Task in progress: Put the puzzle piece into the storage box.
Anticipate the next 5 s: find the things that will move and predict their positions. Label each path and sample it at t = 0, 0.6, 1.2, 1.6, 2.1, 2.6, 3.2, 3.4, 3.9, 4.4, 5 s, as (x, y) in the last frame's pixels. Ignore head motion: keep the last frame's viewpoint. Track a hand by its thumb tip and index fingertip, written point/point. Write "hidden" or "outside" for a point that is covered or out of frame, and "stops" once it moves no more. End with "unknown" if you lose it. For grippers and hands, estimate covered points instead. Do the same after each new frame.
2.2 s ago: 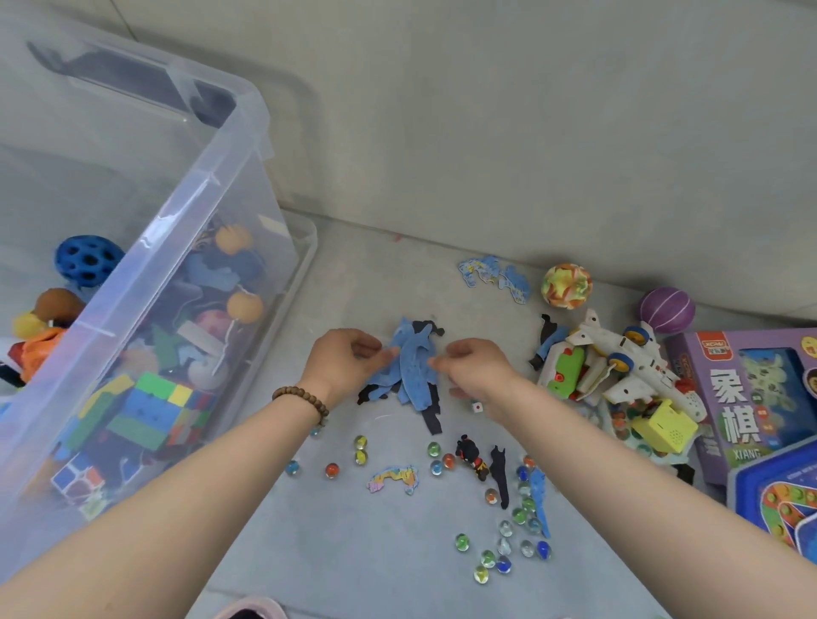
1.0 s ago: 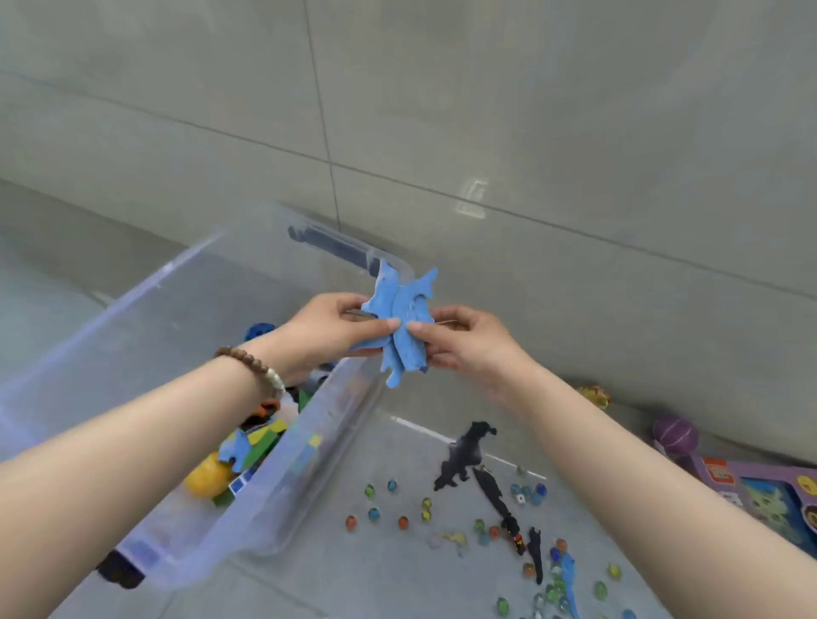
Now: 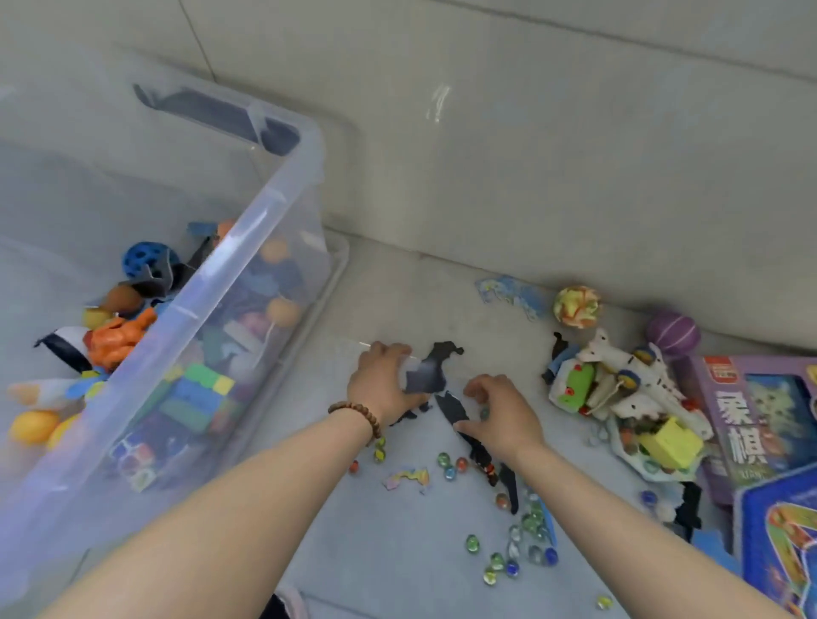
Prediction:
large black puzzle piece: (429, 373) (412, 366) (412, 400) (429, 426) (441, 442) (443, 437) (486, 453) (495, 454) (512, 456) (508, 421) hidden
black and white puzzle piece: (456, 415) (465, 369) (411, 448) (437, 453) (447, 459) (445, 452) (482, 482) (490, 479) (508, 477) (501, 440) hidden
black and red puzzle piece: (485, 465) (485, 465) (485, 465) (486, 441) (414, 465) hidden hidden hidden (478, 474) hidden hidden
slim black puzzle piece: (509, 486) (509, 486) (509, 486) (509, 486) (509, 486) (509, 482) (461, 483) (468, 481) hidden hidden hidden
slim blue puzzle piece: (548, 521) (548, 521) (548, 521) (548, 521) (548, 521) (548, 521) (548, 521) (550, 501) (550, 494) (557, 448) hidden
left hand: (427, 393)/(409, 350) (412, 365)/(415, 367) (423, 408)/(429, 401) (432, 426)/(442, 427) (442, 410)/(457, 446) (449, 445)/(450, 430) (493, 459)/(490, 456) (499, 458)/(497, 455) (508, 443)/(513, 456) (497, 405)/(502, 426) outside/(38, 274)
right hand: (452, 419)/(463, 392) (462, 373)/(473, 366) (485, 472)/(498, 452) (475, 445)/(488, 436) (500, 475)/(509, 444) (500, 468)/(510, 457) (556, 503)/(561, 484) (542, 501)/(556, 482) (546, 496)/(551, 475) (549, 424)/(557, 409) (208, 289)/(233, 289)

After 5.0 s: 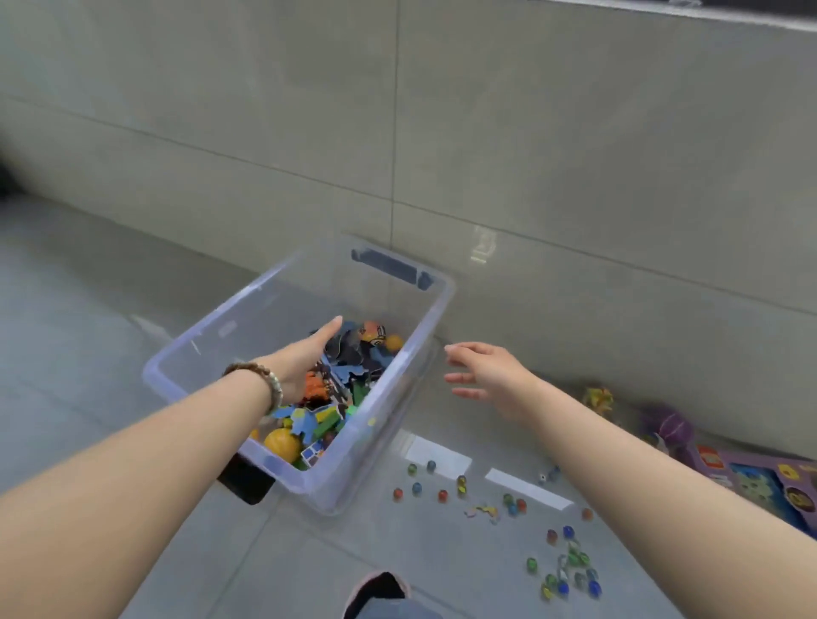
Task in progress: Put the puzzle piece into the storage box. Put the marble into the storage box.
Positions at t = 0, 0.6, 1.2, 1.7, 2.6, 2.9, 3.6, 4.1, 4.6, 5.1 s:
playing card box: outside outside outside outside outside outside (363, 353) (364, 360) stops
left hand: (351, 310)/(341, 337) (619, 529)/(601, 512) outside outside outside (648, 618)/outside (331, 361)/(345, 359) (410, 364)/(411, 344) (518, 532)/(512, 536) (538, 581)/(542, 592)
right hand: (445, 347)/(443, 350) (758, 578)/(748, 555) outside outside outside outside (374, 363)/(383, 357) (475, 399)/(474, 387) (574, 590)/(590, 560) (576, 577)/(577, 565)

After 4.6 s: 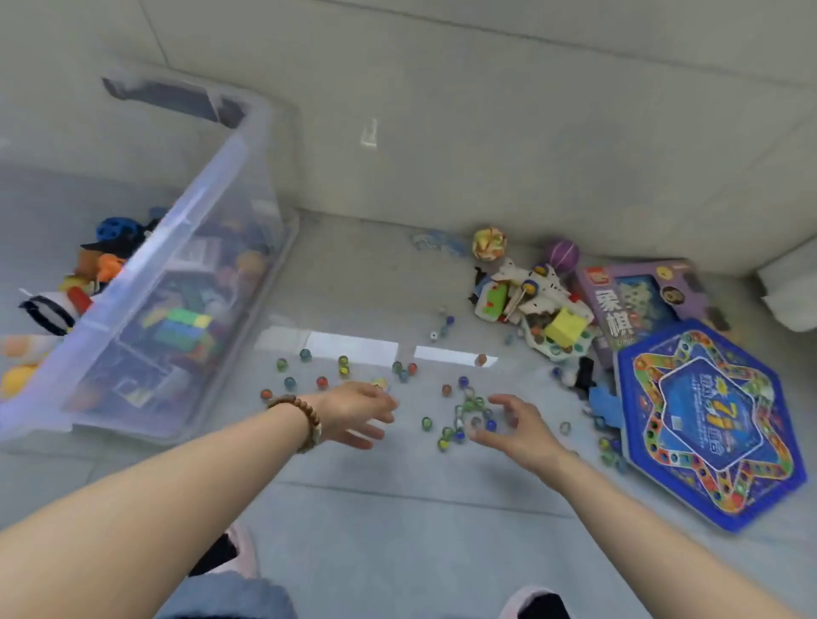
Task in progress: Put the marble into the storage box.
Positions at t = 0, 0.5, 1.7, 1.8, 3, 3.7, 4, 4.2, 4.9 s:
handful of green and blue marbles: (462, 420) (462, 420) (371, 389) (370, 382) (173, 146) hidden hidden hidden hidden
handful of red, teal and yellow marbles: (304, 375) (304, 375) (304, 375) (304, 375) (304, 375) (304, 375) (304, 375) (304, 375) (349, 361)
left hand: (398, 397)/(397, 402) (432, 438)/(438, 446) (347, 361)/(354, 372) (347, 355)/(351, 366) (151, 126)/(174, 108) (94, 130)/(103, 114) (321, 260)/(320, 254) (323, 362)/(297, 319) (365, 353)/(355, 352)
right hand: (467, 435)/(484, 402) (473, 421)/(474, 410) (372, 384)/(394, 342) (372, 375)/(386, 344) (142, 110)/(109, 72) (172, 108)/(170, 117) (359, 297)/(367, 286) (359, 338)/(367, 322) (413, 344)/(414, 331)

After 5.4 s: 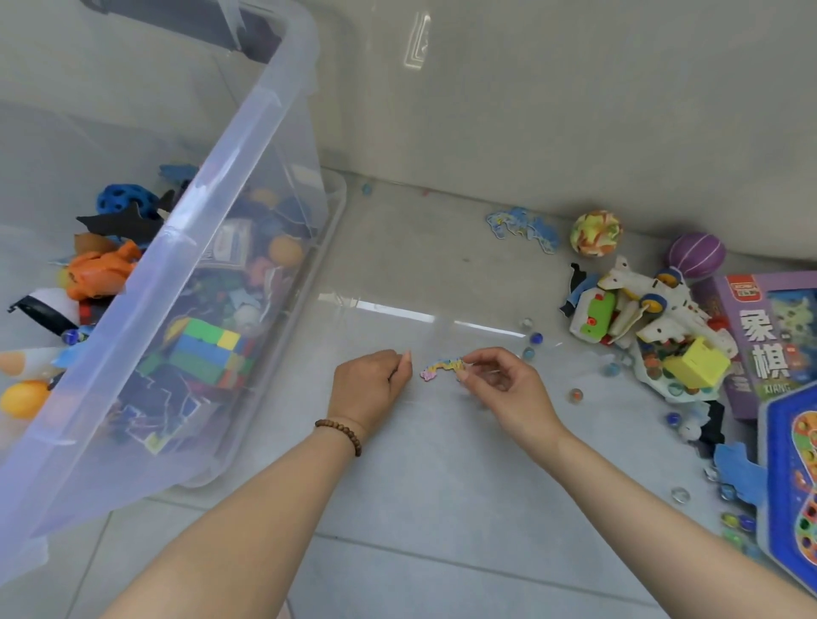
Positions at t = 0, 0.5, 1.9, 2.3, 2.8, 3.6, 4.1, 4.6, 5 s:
handful of red, teal and yellow marbles: (393, 372) (376, 360) hidden hidden hidden hidden hidden hidden hidden
small handful of mixed marbles: (555, 427) (555, 427) (555, 427) (558, 425) (490, 375) (462, 352) (459, 316) (441, 285) (415, 259)
small white die: (515, 360) (515, 360) (515, 360) (515, 360) (519, 351) (524, 336) (446, 317) (431, 286) (403, 263)
patterned blue puzzle piece: (506, 221) (506, 221) (506, 221) (506, 221) (506, 221) (506, 221) (506, 221) (498, 222) (380, 220)
small blue puzzle piece: (541, 232) (541, 232) (541, 232) (541, 232) (541, 232) (541, 232) (541, 232) (525, 228) (465, 231)
left hand: (404, 347)/(385, 385) (378, 323)/(382, 324) (528, 382)/(513, 339) (500, 386)/(509, 383) (492, 346)/(524, 355) (464, 328)/(491, 335) (455, 286)/(471, 291) (440, 256)/(459, 258) (411, 232)/(429, 228)
right hand: (458, 371)/(461, 362) (455, 377)/(463, 371) (605, 414)/(612, 383) (541, 432)/(543, 409) (530, 363)/(537, 341) (515, 338)/(516, 329) (526, 272)/(531, 251) (523, 235)/(517, 224) (423, 219)/(423, 206)

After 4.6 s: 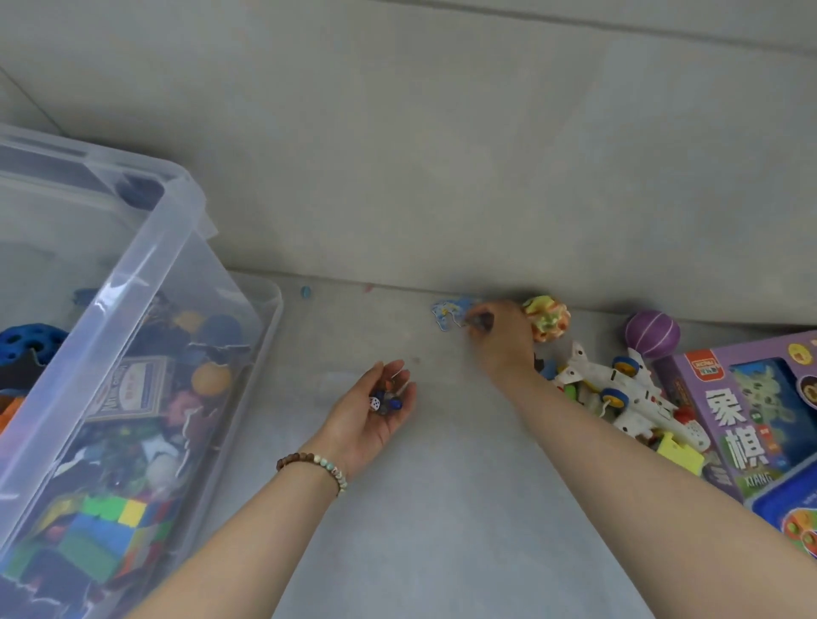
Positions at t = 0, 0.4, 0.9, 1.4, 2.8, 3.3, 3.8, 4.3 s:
small handful of mixed marbles: (387, 400) (354, 372) (285, 385) (321, 373) hidden hidden hidden hidden
small white die: (375, 403) (343, 380) hidden hidden hidden hidden hidden hidden
patterned blue puzzle piece: (448, 313) (317, 332) (317, 332) (317, 332) (317, 332) (325, 331) (343, 357) (349, 352)
small blue puzzle piece: (476, 316) (411, 330) (317, 348) (317, 348) (317, 348) (388, 342) (397, 352) (343, 310)
left hand: (384, 364)/(404, 367) (351, 342)/(370, 336) (280, 356)/(294, 356) (322, 335)/(334, 340) (329, 398)/(318, 379) (331, 335)/(304, 312) (350, 364)/(325, 333) (318, 288)/(352, 305)
right hand: (474, 325)/(467, 314) (359, 333)/(358, 318) (305, 302)/(295, 283) (331, 339)/(325, 310) (437, 403)/(456, 360) (384, 360)/(404, 329) (400, 364)/(412, 352) (364, 305)/(364, 304)

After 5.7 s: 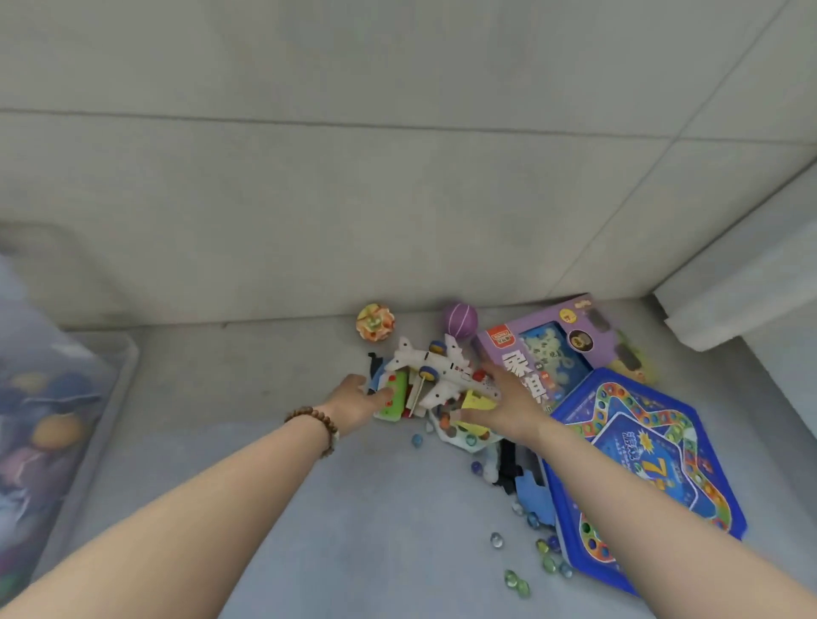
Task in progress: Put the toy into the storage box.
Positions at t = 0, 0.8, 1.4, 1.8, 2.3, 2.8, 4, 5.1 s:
white toy airplane: (440, 369) (447, 367) (349, 264) outside outside stops
green and white toy: (393, 394) (400, 387) (293, 306) outside outside stops
yellow block toy: (477, 411) (473, 414) (396, 333) outside outside stops
purple ball: (460, 320) (460, 320) (460, 320) (460, 320) (460, 320) hidden (443, 329) hidden
left hand: (391, 385)/(367, 381) (409, 395)/(394, 389) (272, 313)/(285, 319) outside outside (149, 340)/(164, 324) (388, 327)/(372, 335) unknown
right hand: (449, 413)/(476, 362) (451, 418)/(478, 368) (350, 341)/(387, 265) outside outside (343, 305)/(379, 297) (430, 337)/(459, 318) outside

